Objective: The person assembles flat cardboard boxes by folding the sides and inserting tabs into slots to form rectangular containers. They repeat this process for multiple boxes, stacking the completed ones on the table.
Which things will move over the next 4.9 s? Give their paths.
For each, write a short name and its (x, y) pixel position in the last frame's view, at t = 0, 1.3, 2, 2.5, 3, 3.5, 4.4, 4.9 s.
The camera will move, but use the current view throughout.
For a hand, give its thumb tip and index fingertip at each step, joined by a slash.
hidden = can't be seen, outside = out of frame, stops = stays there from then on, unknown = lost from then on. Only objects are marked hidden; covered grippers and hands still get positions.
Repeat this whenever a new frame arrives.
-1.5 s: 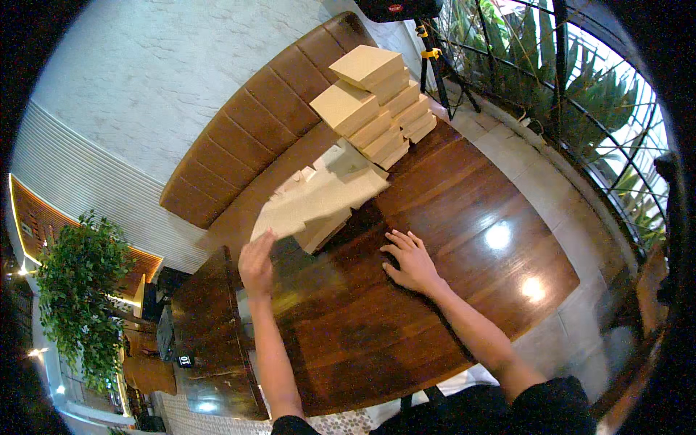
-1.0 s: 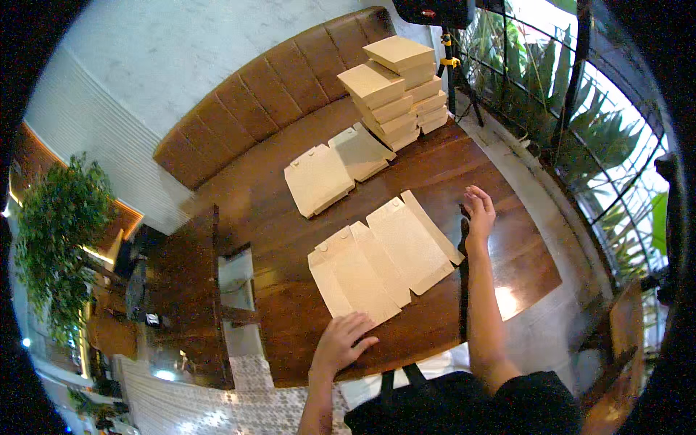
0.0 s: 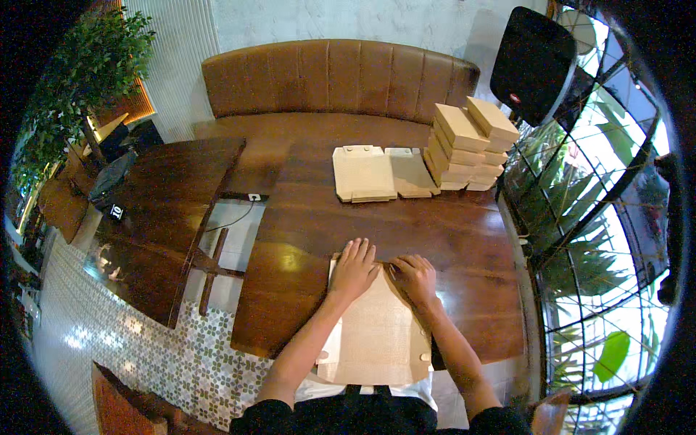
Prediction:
flat brown cardboard box blank: (376, 321) (384, 293) (374, 290) (371, 291) stops
left hand: (379, 264)/(375, 243) (357, 259)/(362, 238) (368, 255)/(370, 232) (363, 253)/(364, 232) (377, 261)/(378, 240) (389, 255)/(384, 236) (398, 266)/(399, 244) (403, 273)/(394, 241)
right hand: (394, 269)/(394, 260) (426, 256)/(431, 245) (371, 261)/(370, 240) (386, 296)/(393, 268) (399, 276)/(405, 257) (393, 280)/(393, 261) (406, 312)/(409, 294) (395, 299)/(412, 273)

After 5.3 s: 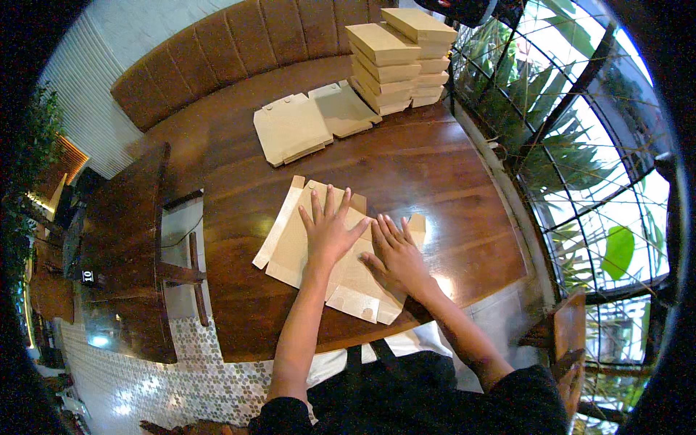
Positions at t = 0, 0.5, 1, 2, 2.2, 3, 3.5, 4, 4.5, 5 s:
flat brown cardboard box blank: (338, 254) (340, 254) (335, 259) (345, 281) (354, 277) (358, 282) (356, 283) (372, 287) (361, 272) (362, 278)
left hand: (367, 222)/(347, 190) (366, 218)/(344, 190) (339, 224)/(307, 207) (337, 240)/(325, 215) (323, 230)/(297, 209) (338, 238)/(326, 215) (335, 244)/(328, 221) (320, 240)/(314, 222) (358, 225)/(358, 199) (364, 225)/(363, 195)
right hand: (365, 256)/(379, 223) (406, 272)/(416, 242) (396, 227)/(404, 211) (350, 210)/(350, 199) (342, 220)/(335, 205) (375, 252)/(402, 218) (353, 261)/(367, 225) (405, 240)/(406, 216) (375, 205)/(382, 190) (361, 219)/(370, 194)

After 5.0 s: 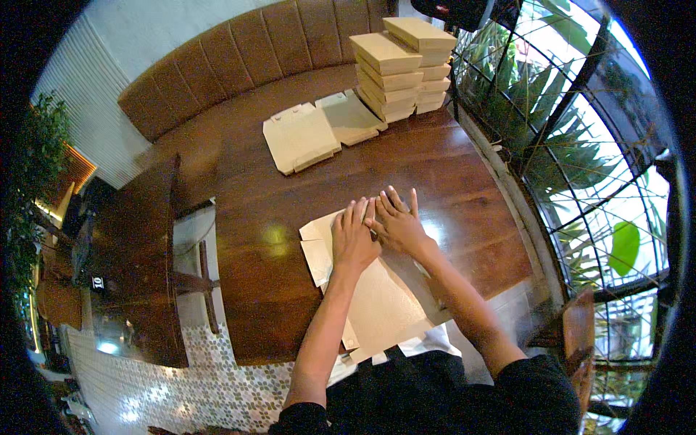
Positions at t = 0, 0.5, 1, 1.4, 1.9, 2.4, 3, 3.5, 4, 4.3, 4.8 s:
flat brown cardboard box blank: (372, 282) (372, 282) (370, 282) (370, 280) (369, 275) (359, 245) (368, 243) (369, 240) (363, 237) stops
left hand: (373, 230)/(371, 200) (378, 235)/(371, 203) (375, 235)/(370, 202) (376, 237)/(371, 202) (369, 230)/(366, 200) (308, 216)/(293, 202) (319, 216)/(310, 200) (313, 215)/(298, 199) (317, 216)/(306, 205) (306, 218)/(301, 210) (316, 221)/(312, 209)
right hand: (370, 224)/(378, 200) (366, 226)/(379, 198) (363, 228)/(378, 200) (362, 228)/(376, 202) (365, 233)/(378, 204) (355, 210)/(370, 181) (353, 211)/(363, 183) (313, 214)/(308, 194) (315, 216)/(307, 189) (314, 216)/(309, 196) (319, 213)/(314, 197)

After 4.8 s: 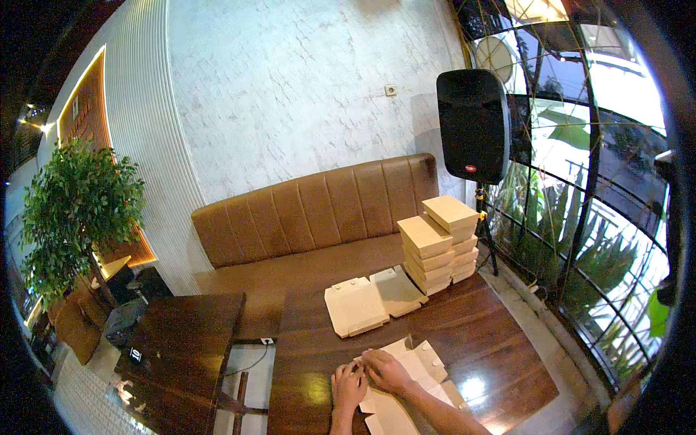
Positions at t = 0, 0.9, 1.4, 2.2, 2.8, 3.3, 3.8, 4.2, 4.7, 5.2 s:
flat brown cardboard box blank: (402, 391) (407, 391) (406, 391) (405, 394) (407, 397) (398, 400) (394, 400) (391, 400) stops
left hand: (363, 375)/(360, 366) (364, 370)/(361, 355) (363, 369)/(360, 355) (366, 371)/(361, 355) (364, 371)/(357, 354) (394, 386)/(394, 371) (400, 382)/(400, 365) (398, 383)/(399, 367) (395, 381)/(394, 366) (399, 383)/(399, 366)
right hand: (366, 369)/(364, 357) (368, 374)/(364, 362) (368, 376)/(364, 362) (370, 374)/(365, 362) (416, 387)/(415, 376) (427, 378)/(430, 366) (409, 387)/(409, 373) (408, 396)/(411, 377) (427, 386)/(437, 366) (415, 401)/(415, 387)

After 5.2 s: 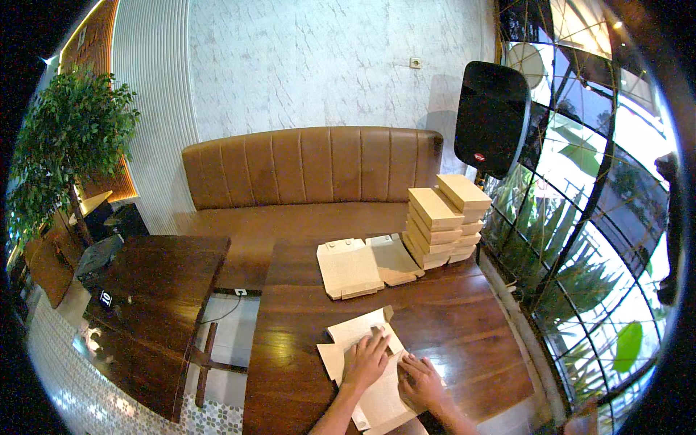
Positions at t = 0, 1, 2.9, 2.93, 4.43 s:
flat brown cardboard box blank: (373, 371) (387, 349) (396, 339) stops
left hand: (386, 355)/(389, 338) (379, 354)/(383, 347) (379, 365)/(370, 342) (380, 365)/(368, 343) (370, 385)/(358, 331)
right hand: (402, 377)/(403, 361) (417, 360)/(419, 343) (382, 387)/(397, 355) (381, 386)/(398, 353) (384, 384)/(383, 361)

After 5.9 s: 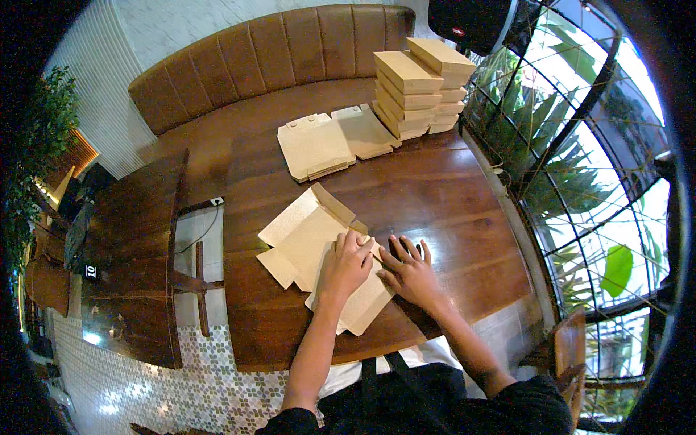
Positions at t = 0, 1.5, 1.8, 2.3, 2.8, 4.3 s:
flat brown cardboard box blank: (329, 257) (329, 254) (329, 255) (333, 254) (321, 245) (358, 248)
left hand: (369, 256)/(372, 238) (397, 260)/(384, 235) (400, 260)/(382, 234) (359, 249)/(354, 229) (338, 257)/(321, 237) (372, 281)/(361, 258)
right hand: (382, 272)/(384, 249) (395, 297)/(400, 265) (400, 294)/(411, 259) (405, 278)/(417, 251) (419, 271)/(425, 251) (394, 314)/(389, 290)

